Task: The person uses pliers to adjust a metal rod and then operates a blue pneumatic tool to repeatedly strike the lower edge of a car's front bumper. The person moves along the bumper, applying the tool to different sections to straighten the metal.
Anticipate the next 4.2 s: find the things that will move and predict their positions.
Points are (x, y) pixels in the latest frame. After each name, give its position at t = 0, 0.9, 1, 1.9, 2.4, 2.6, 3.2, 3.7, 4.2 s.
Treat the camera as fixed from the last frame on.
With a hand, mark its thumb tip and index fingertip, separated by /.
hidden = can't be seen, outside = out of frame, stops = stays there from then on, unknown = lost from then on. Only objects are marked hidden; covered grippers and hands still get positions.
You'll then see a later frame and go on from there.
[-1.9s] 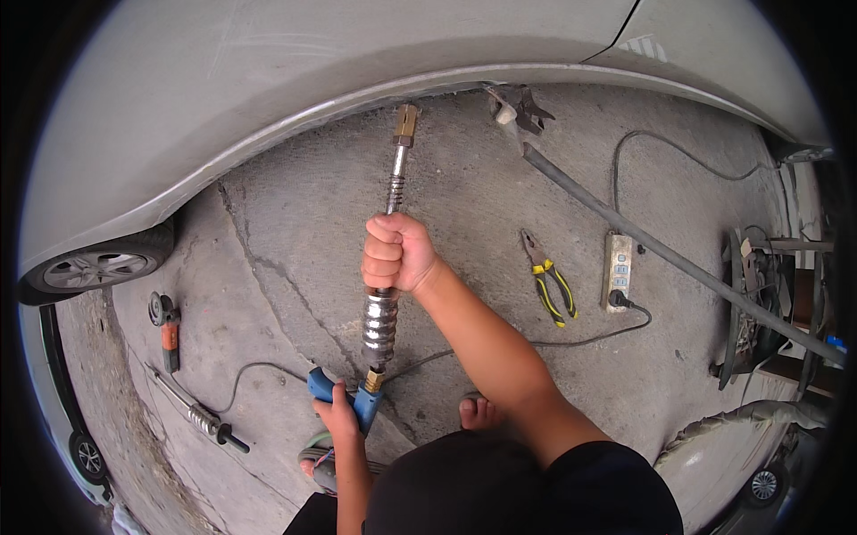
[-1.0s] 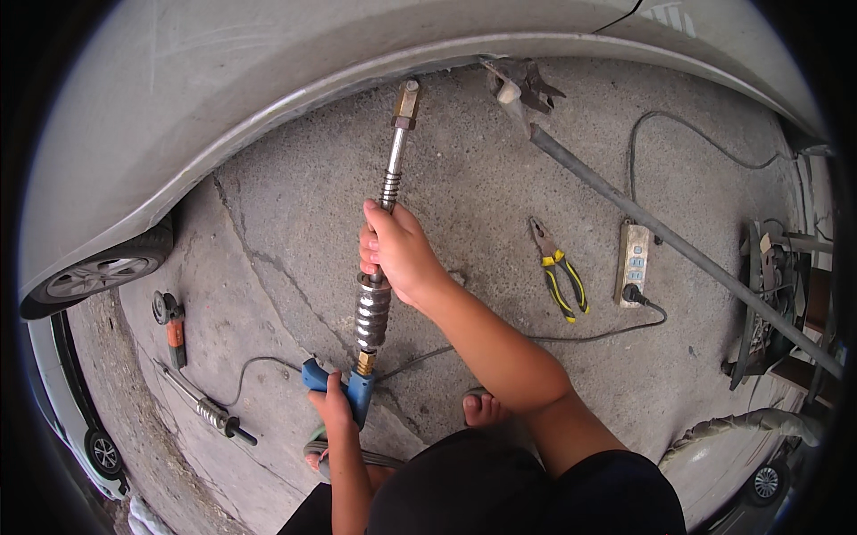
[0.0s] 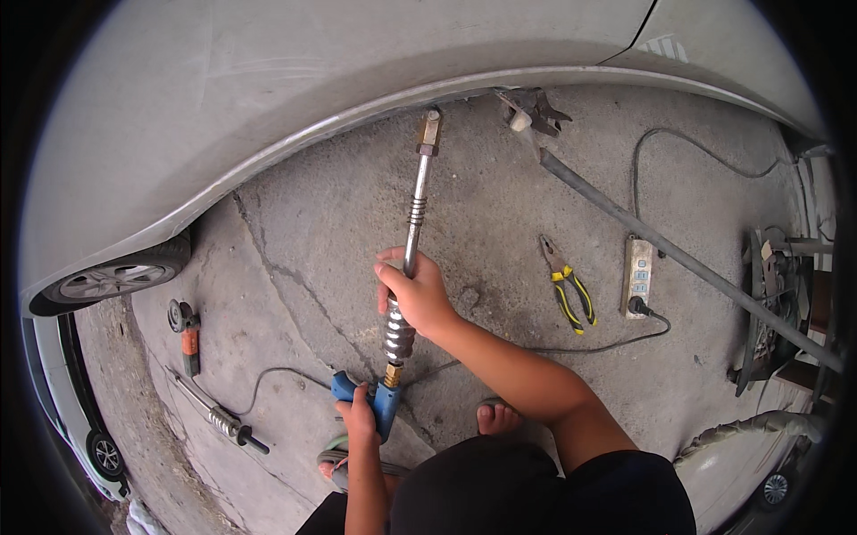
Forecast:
left hand: (359, 382)/(351, 391) (361, 380)/(356, 393) (364, 382)/(361, 393) (356, 381)/(360, 388) (348, 372)/(367, 378) (349, 379)/(363, 385) (366, 380)/(360, 388) (368, 387)/(362, 396) (365, 381)/(373, 389)
right hand: (375, 268)/(377, 259) (391, 209)/(409, 246) (399, 210)/(418, 251) (394, 213)/(392, 245) (367, 274)/(374, 283) (373, 216)/(384, 230) (407, 204)/(420, 250) (412, 225)/(418, 259) (415, 219)/(423, 248)

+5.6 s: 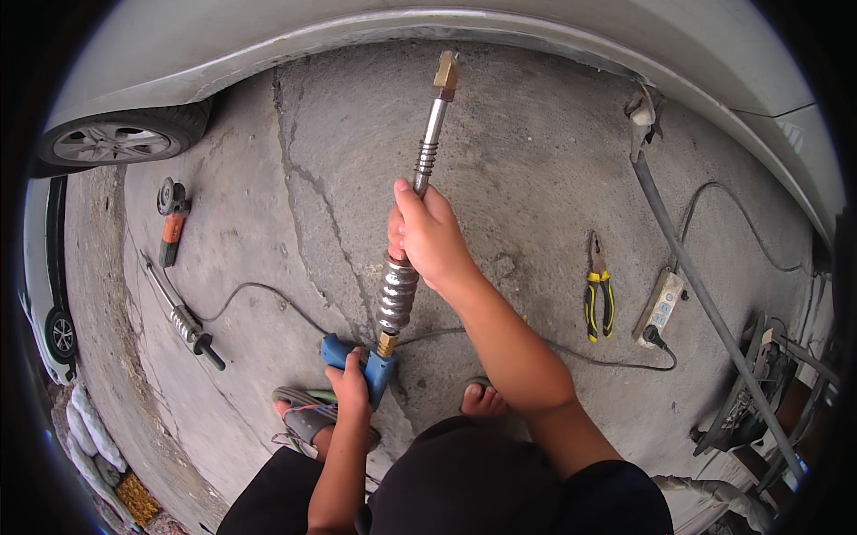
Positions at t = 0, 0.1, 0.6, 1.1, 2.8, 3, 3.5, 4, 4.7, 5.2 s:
left hand: (354, 348)/(347, 357) (352, 349)/(346, 358) (351, 343)/(347, 354) (358, 348)/(353, 359) (345, 346)/(341, 358) (342, 344)/(341, 357) (349, 347)/(344, 359) (354, 355)/(344, 364) (336, 345)/(336, 357) (342, 347)/(338, 358)
right hand: (399, 181)/(405, 210) (387, 179)/(392, 208) (370, 186)/(379, 202) (365, 226)/(373, 240) (366, 191)/(376, 215) (364, 164)/(379, 183) (402, 158)/(394, 196) (395, 185)/(403, 212) (355, 197)/(364, 213) (355, 226)/(362, 238)

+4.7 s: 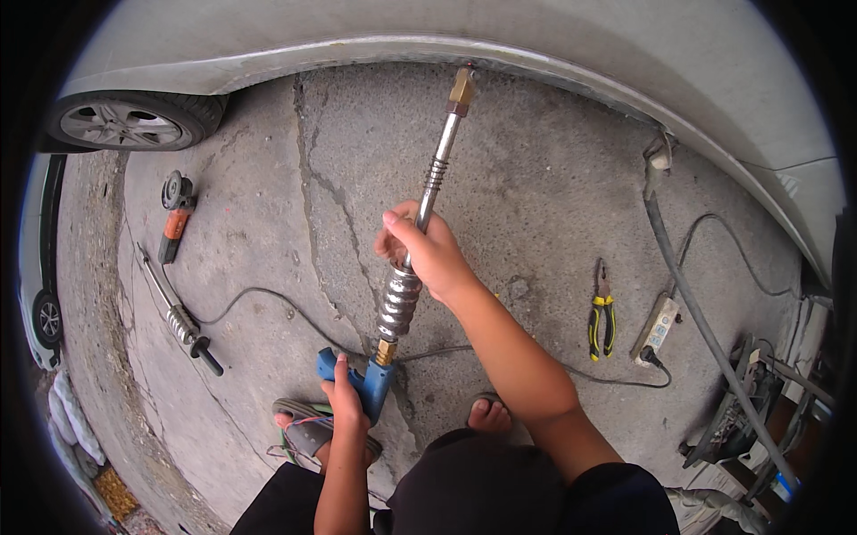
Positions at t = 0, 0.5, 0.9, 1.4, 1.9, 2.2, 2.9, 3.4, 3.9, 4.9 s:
slide hammer dent puller with blue handle: (411, 254) (419, 258) (429, 256) (407, 263) (409, 257) (412, 257) (407, 270) (413, 261) (419, 259) (419, 258)
right hand: (386, 217)/(392, 234) (383, 246)/(387, 257) (431, 168)/(440, 218) (397, 199)/(412, 226) (371, 234)/(379, 245) (372, 228)/(384, 239) (398, 196)/(407, 234) (403, 194)/(411, 224) (404, 191)/(416, 219) (399, 201)/(413, 218)

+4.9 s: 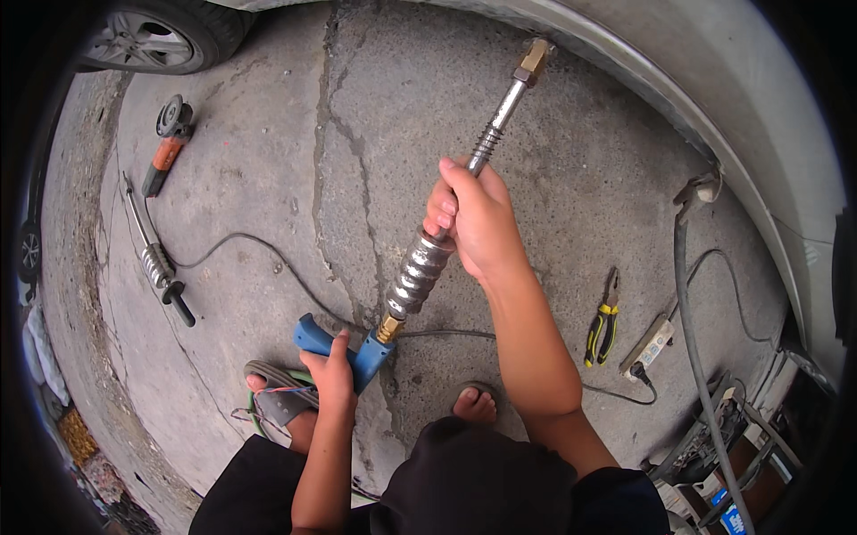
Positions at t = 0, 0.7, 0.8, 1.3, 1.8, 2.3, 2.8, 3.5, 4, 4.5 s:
slide hammer dent puller with blue handle: (441, 227) (437, 223) (437, 221) (402, 217) (403, 213) (403, 215) (424, 225) stops
left hand: (339, 332)/(320, 337) (334, 331)/(321, 338) (335, 330)/(324, 337) (328, 332)/(322, 340) (327, 329)/(321, 336) (324, 326)/(340, 333) (341, 334)/(333, 342) (346, 331)/(335, 342) (338, 326)/(332, 338) (338, 329)/(327, 337)
right hand: (444, 161)/(456, 183) (415, 196)/(422, 217) (420, 189)/(426, 213) (461, 125)/(449, 186) (438, 147)/(430, 181) (393, 190)/(400, 216) (433, 178)/(429, 209) (442, 164)/(439, 200) (411, 182)/(410, 200) (394, 205)/(399, 220)

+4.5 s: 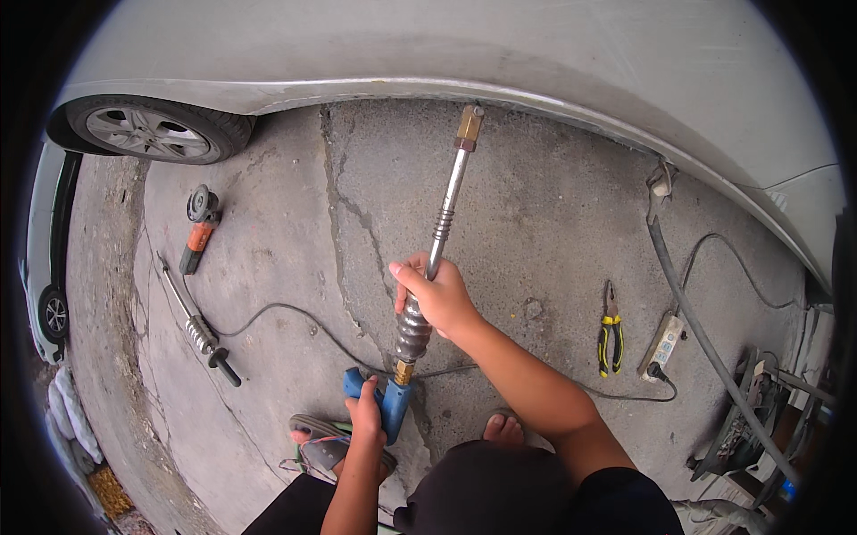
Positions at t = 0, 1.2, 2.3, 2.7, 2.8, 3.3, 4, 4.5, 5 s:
slide hammer dent puller with blue handle: (428, 278) (424, 277) (423, 273) (430, 276) (431, 276) (425, 277) (425, 278) (464, 288) (451, 278)
left hand: (371, 380)/(363, 390) (375, 378)/(369, 390) (378, 377)/(379, 387) (378, 373)/(376, 387) (380, 372)/(376, 385) (377, 377)/(373, 389) (384, 383)/(373, 393) stops
right hand: (397, 267)/(404, 279) (419, 212)/(422, 237) (415, 215)/(421, 236) (390, 254)/(405, 270) (402, 219)/(415, 238) (416, 231)/(421, 263) (417, 243)/(437, 268) (464, 258)/(468, 278) (448, 247)/(451, 263)

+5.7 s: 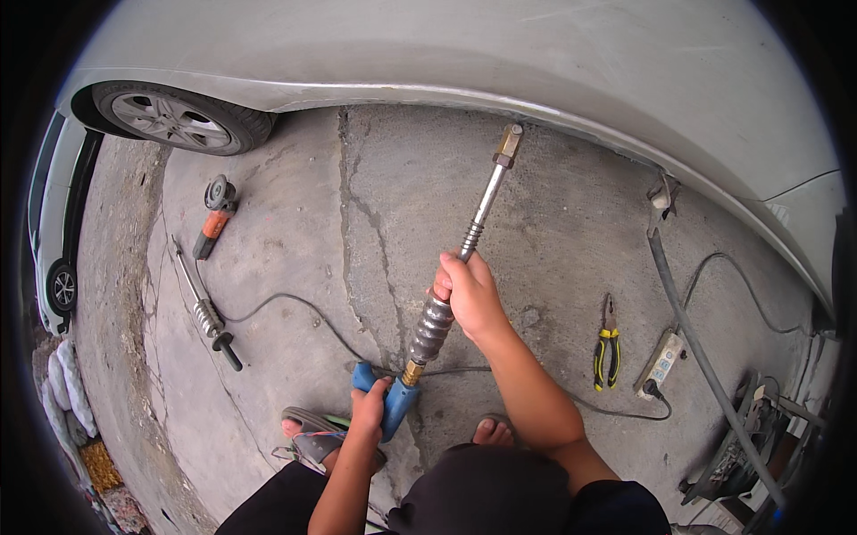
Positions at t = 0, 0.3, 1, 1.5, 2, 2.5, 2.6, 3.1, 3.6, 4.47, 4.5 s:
slide hammer dent puller with blue handle: (450, 282) (448, 280) (442, 275) (440, 280) (445, 285) (448, 278) (446, 279) (452, 276) (447, 282) (413, 265) (414, 265)
left hand: (386, 378)/(380, 386) (387, 376)/(381, 385) (380, 367)/(381, 378) (381, 374)/(376, 383) (387, 378)/(387, 388) (388, 373)/(386, 381) (383, 371)/(382, 379) (382, 368)/(382, 379) (383, 377)/(372, 387) (359, 374)/(372, 385) (359, 374)/(372, 385)
right hand: (443, 254)/(445, 263) (439, 252)/(441, 262) (423, 244)/(431, 255) (456, 219)/(447, 256) (458, 226)/(453, 259) (455, 222)/(452, 251) (446, 229)/(448, 247) (440, 222)/(445, 238) (493, 212)/(479, 261) (435, 223)/(434, 235) (433, 226)/(433, 234)

